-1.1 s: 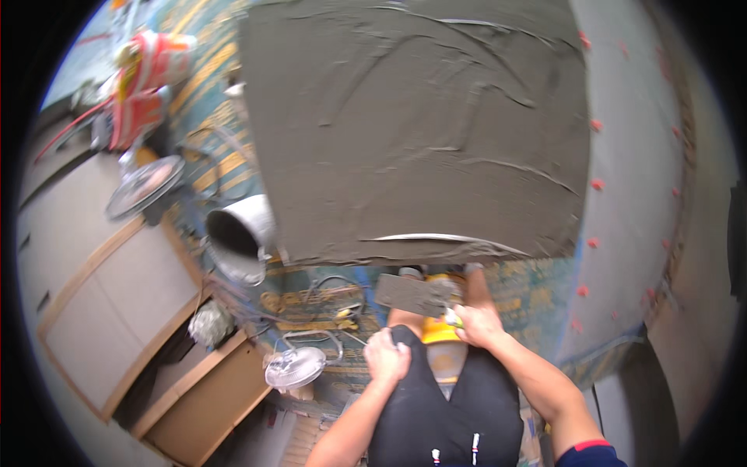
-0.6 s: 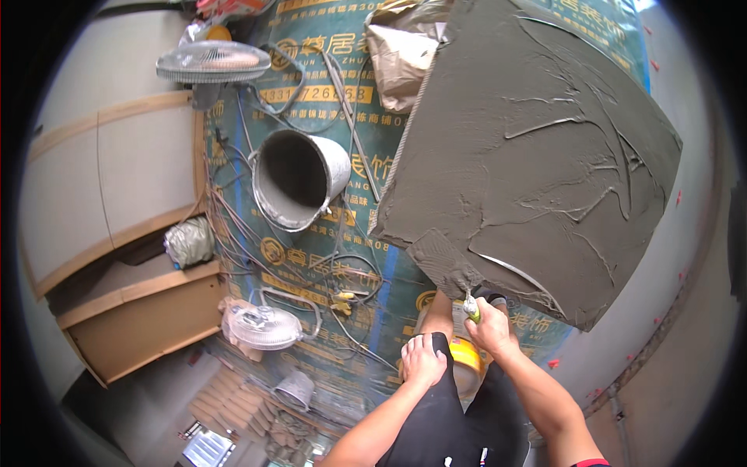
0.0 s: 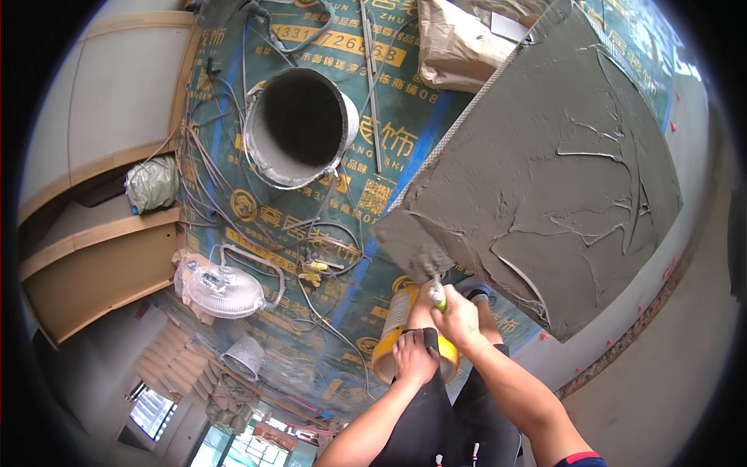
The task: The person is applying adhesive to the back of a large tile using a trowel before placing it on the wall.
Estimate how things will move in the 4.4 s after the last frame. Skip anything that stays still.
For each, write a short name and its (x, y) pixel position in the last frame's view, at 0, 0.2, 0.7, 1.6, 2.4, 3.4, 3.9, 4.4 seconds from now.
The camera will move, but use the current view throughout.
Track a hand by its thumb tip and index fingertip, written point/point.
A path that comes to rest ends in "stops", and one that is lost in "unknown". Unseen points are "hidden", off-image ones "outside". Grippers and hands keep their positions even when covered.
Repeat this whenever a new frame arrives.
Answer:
metal trowel with green handle: (420, 257) (434, 245) (430, 238) (436, 200) (399, 258) (305, 213) (342, 141) (342, 141)
left hand: (431, 348)/(421, 332) (432, 348)/(422, 330) (429, 346)/(416, 330) (432, 344)/(419, 327) (428, 346)/(417, 330) (430, 345)/(417, 330) (426, 344)/(413, 329) (416, 166)/(401, 162)
right hand: (433, 307)/(443, 297) (446, 296)/(457, 286) (431, 299)/(441, 288) (442, 257)/(451, 241) (419, 304)/(426, 290) (317, 243)/(320, 243) (383, 165)/(365, 192) (603, 348)/(591, 347)

